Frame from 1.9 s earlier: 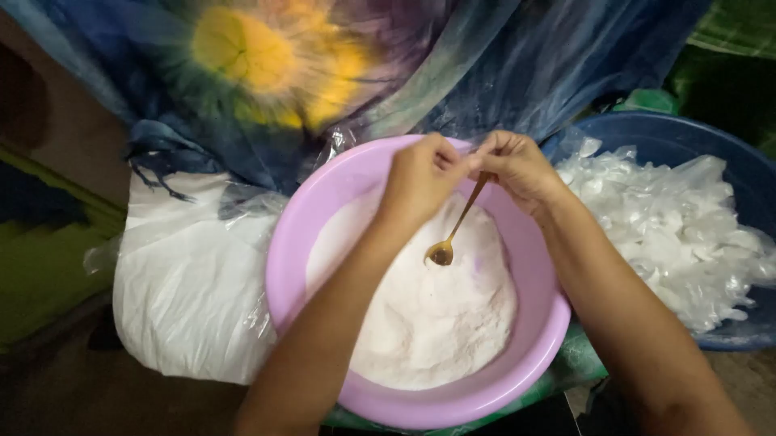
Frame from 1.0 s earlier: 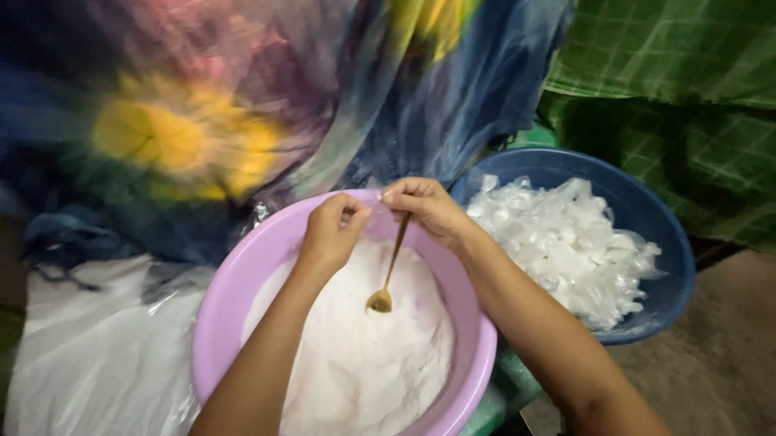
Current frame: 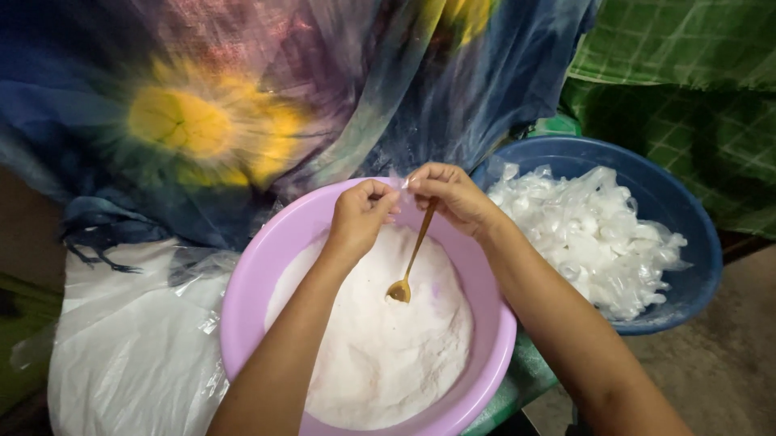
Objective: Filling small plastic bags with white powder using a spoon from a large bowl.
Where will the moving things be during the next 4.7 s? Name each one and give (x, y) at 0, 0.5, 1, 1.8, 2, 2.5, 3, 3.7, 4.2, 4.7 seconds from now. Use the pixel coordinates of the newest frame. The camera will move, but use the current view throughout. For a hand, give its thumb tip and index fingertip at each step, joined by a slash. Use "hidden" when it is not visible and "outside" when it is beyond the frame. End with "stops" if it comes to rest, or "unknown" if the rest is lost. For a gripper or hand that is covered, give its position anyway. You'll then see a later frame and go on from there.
long gold spoon: (416, 249) (414, 253) (412, 253) (411, 251) (413, 254) (419, 254) (414, 255) (419, 248) (421, 251) (419, 273)
small clear plastic bag: (400, 185) (402, 193) (399, 190) (396, 186) (402, 189) (392, 195) (368, 189) (392, 194) (397, 203) (402, 200)
left hand: (397, 195)/(396, 197) (404, 192)/(400, 194) (398, 197)/(399, 194) (386, 181)/(390, 182) (406, 194)/(398, 181) (382, 201)/(378, 191) (392, 188)/(359, 151) (399, 213)/(376, 204) (396, 215)/(378, 207) (419, 219)/(394, 202)
right hand: (409, 186)/(412, 185) (403, 206)/(409, 196) (405, 189)/(406, 188) (405, 190)/(407, 190) (403, 185)/(405, 185) (408, 189)/(409, 185) (373, 212)/(375, 211) (410, 204)/(409, 199) (423, 200)/(416, 193) (440, 256)/(439, 266)

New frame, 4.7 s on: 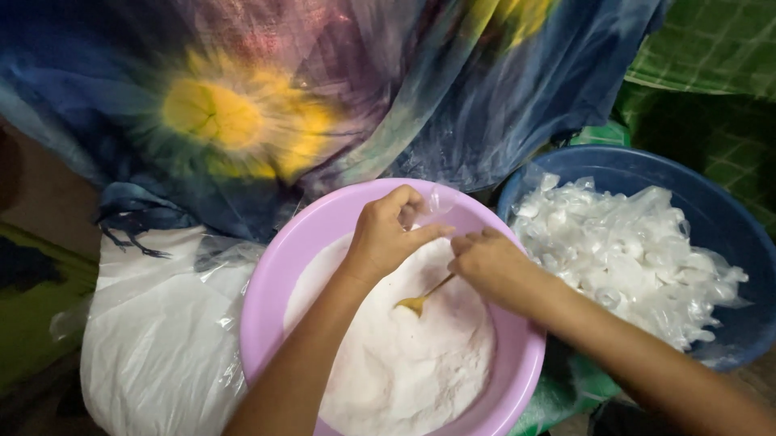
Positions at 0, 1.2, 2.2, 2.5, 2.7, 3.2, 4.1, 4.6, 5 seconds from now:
long gold spoon: (441, 283) (510, 233) (472, 159) (485, 162) (501, 165) (461, 183) (487, 289) (514, 264) (498, 210)
small clear plastic bag: (430, 208) (400, 203) (414, 210) (415, 211) (416, 213) (403, 232) (407, 240) (421, 235) (426, 240)
left hand: (447, 230)/(422, 210) (406, 225)/(382, 225) (422, 214)/(401, 221) (423, 219)/(396, 221) (420, 221)/(400, 219) (415, 217)/(372, 229) (400, 222)/(402, 212) (412, 225)/(414, 208) (416, 229)/(418, 207)
right hand: (465, 268)/(464, 278) (585, 192)/(577, 208) (525, 92)/(513, 125) (541, 92)/(527, 127) (574, 86)/(565, 121) (486, 141)/(480, 163) (503, 242)/(498, 262) (571, 215)/(563, 231) (561, 164)/(543, 182)

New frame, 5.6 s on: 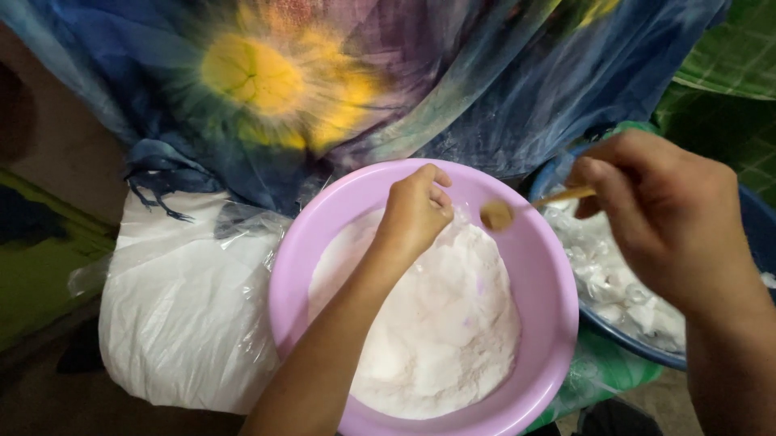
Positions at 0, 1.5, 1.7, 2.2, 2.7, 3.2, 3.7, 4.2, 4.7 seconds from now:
long gold spoon: (552, 199) (455, 278) stops
small clear plastic bag: (457, 222) (482, 160) (473, 182) (470, 220) (477, 196) (489, 222) (453, 182) (452, 175) (452, 168)
left hand: (442, 207)/(450, 188) (469, 180)/(463, 198) (453, 188)/(449, 206) (454, 226)/(441, 229) (456, 226)/(446, 215) (486, 229)/(493, 225) (447, 194)/(438, 192) (438, 180)/(446, 172) (438, 179)/(441, 177)
right hand: (589, 163)/(579, 184) (515, 116)/(516, 104) (517, 211)/(509, 178) (490, 218)/(488, 237) (540, 181)/(534, 196) (470, 238)/(474, 245) (465, 164)/(469, 180) (491, 152)/(485, 163) (443, 200)/(448, 190)

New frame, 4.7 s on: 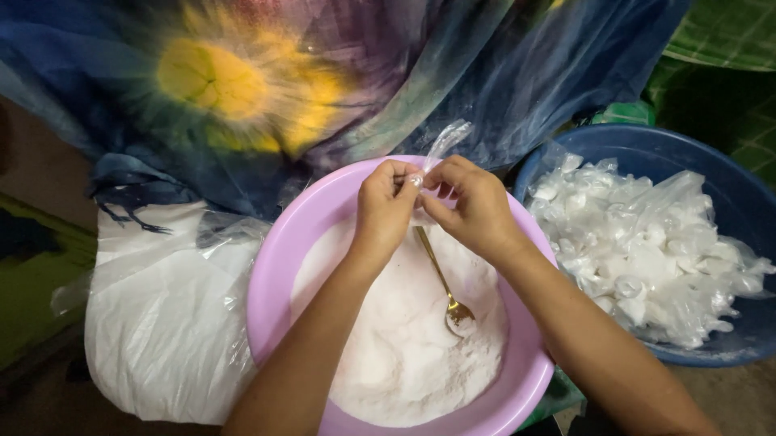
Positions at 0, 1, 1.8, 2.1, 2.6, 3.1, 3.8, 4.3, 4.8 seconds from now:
long gold spoon: (440, 277) (440, 277) (440, 277) (440, 277) (444, 278) (440, 273) (443, 268) (443, 252) (447, 243)
small clear plastic bag: hidden hidden hidden hidden hidden hidden (203, 186) (434, 139) (390, 127)
left hand: (417, 175)/(421, 172) (430, 176)/(423, 173) (441, 203)/(432, 187) (427, 193)/(418, 174) (429, 190)/(418, 174) (232, 230)/(227, 222) (187, 171)/(182, 176) (412, 127)/(403, 122) (379, 159)/(384, 134)
right hand: (422, 198)/(426, 187) (477, 154)/(484, 153) (735, 209)/(738, 218) (496, 228)/(469, 218) (418, 241)/(427, 229) (424, 234)/(423, 235) (426, 225)/(433, 226) (415, 211)/(415, 215) (430, 198)/(419, 193)

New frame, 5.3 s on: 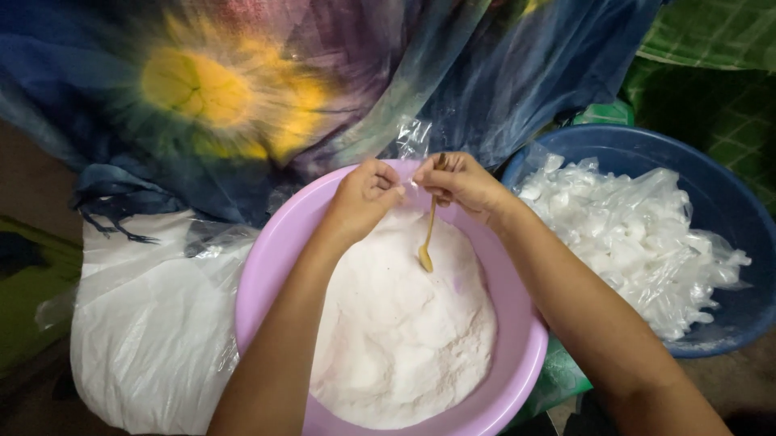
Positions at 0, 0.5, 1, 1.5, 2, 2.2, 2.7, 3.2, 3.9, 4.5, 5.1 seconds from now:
long gold spoon: (432, 218) (435, 194) (436, 187) (419, 232) (418, 225) (421, 208) (421, 217) (421, 224) (416, 261) (444, 210) (488, 169)
small clear plastic bag: (410, 163) (409, 164) (378, 154) (388, 186) (381, 174) (383, 170) (390, 175) (395, 188) (365, 174) (333, 159) (400, 217)
left hand: (402, 191)/(397, 177) (359, 204)/(360, 197) (341, 153)/(326, 124) (412, 184)/(390, 151) (395, 170)/(390, 164) (391, 169)/(378, 163) (389, 172)/(391, 162) (398, 187)/(379, 181) (374, 177)/(352, 169) (322, 147)/(319, 145) (388, 209)/(385, 207)
right hand: (414, 179)/(416, 179) (434, 155)/(436, 156) (440, 141)/(437, 137) (390, 212)/(383, 200) (413, 189)/(406, 178) (428, 168)/(426, 176) (418, 168)/(416, 178) (414, 192)/(404, 168) (395, 210)/(397, 219) (456, 134)/(445, 146) (574, 96)/(548, 102)

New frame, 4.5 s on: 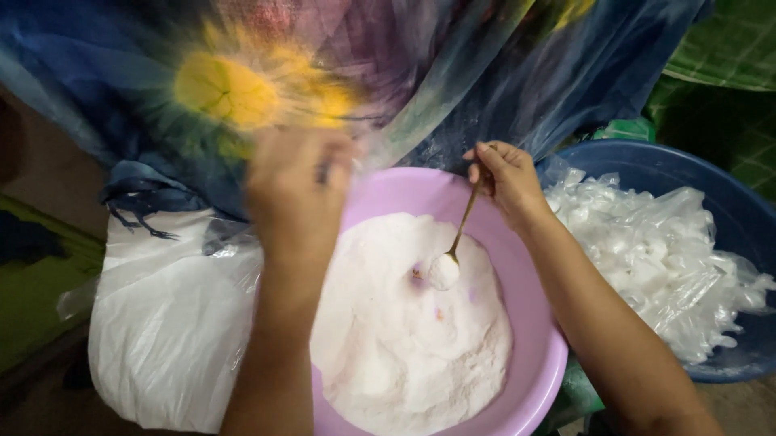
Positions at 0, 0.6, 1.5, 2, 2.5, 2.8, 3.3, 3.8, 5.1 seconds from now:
long gold spoon: (464, 218) (512, 179) (512, 159) (488, 168) (512, 160) (480, 240) (468, 239) (462, 235) (448, 215)
small clear plastic bag: (361, 163) (418, 223) (425, 229) (432, 228) (422, 226) (420, 208) (424, 201) (426, 201) (415, 243)
left hand: (350, 151)/(350, 149) (406, 215)/(404, 212) (432, 208)/(415, 209) (433, 214)/(425, 196) (421, 214)/(418, 208) (426, 207)/(424, 199) (425, 206)/(421, 197) (421, 194)/(417, 194) (394, 202)/(400, 189)
right hand: (479, 143)/(466, 154) (600, 109)/(573, 115) (609, 94)/(579, 106) (533, 123)/(514, 124) (596, 99)/(568, 102) (449, 167)/(439, 172) (441, 189)/(438, 190) (436, 191)/(438, 193) (457, 169)/(454, 186)

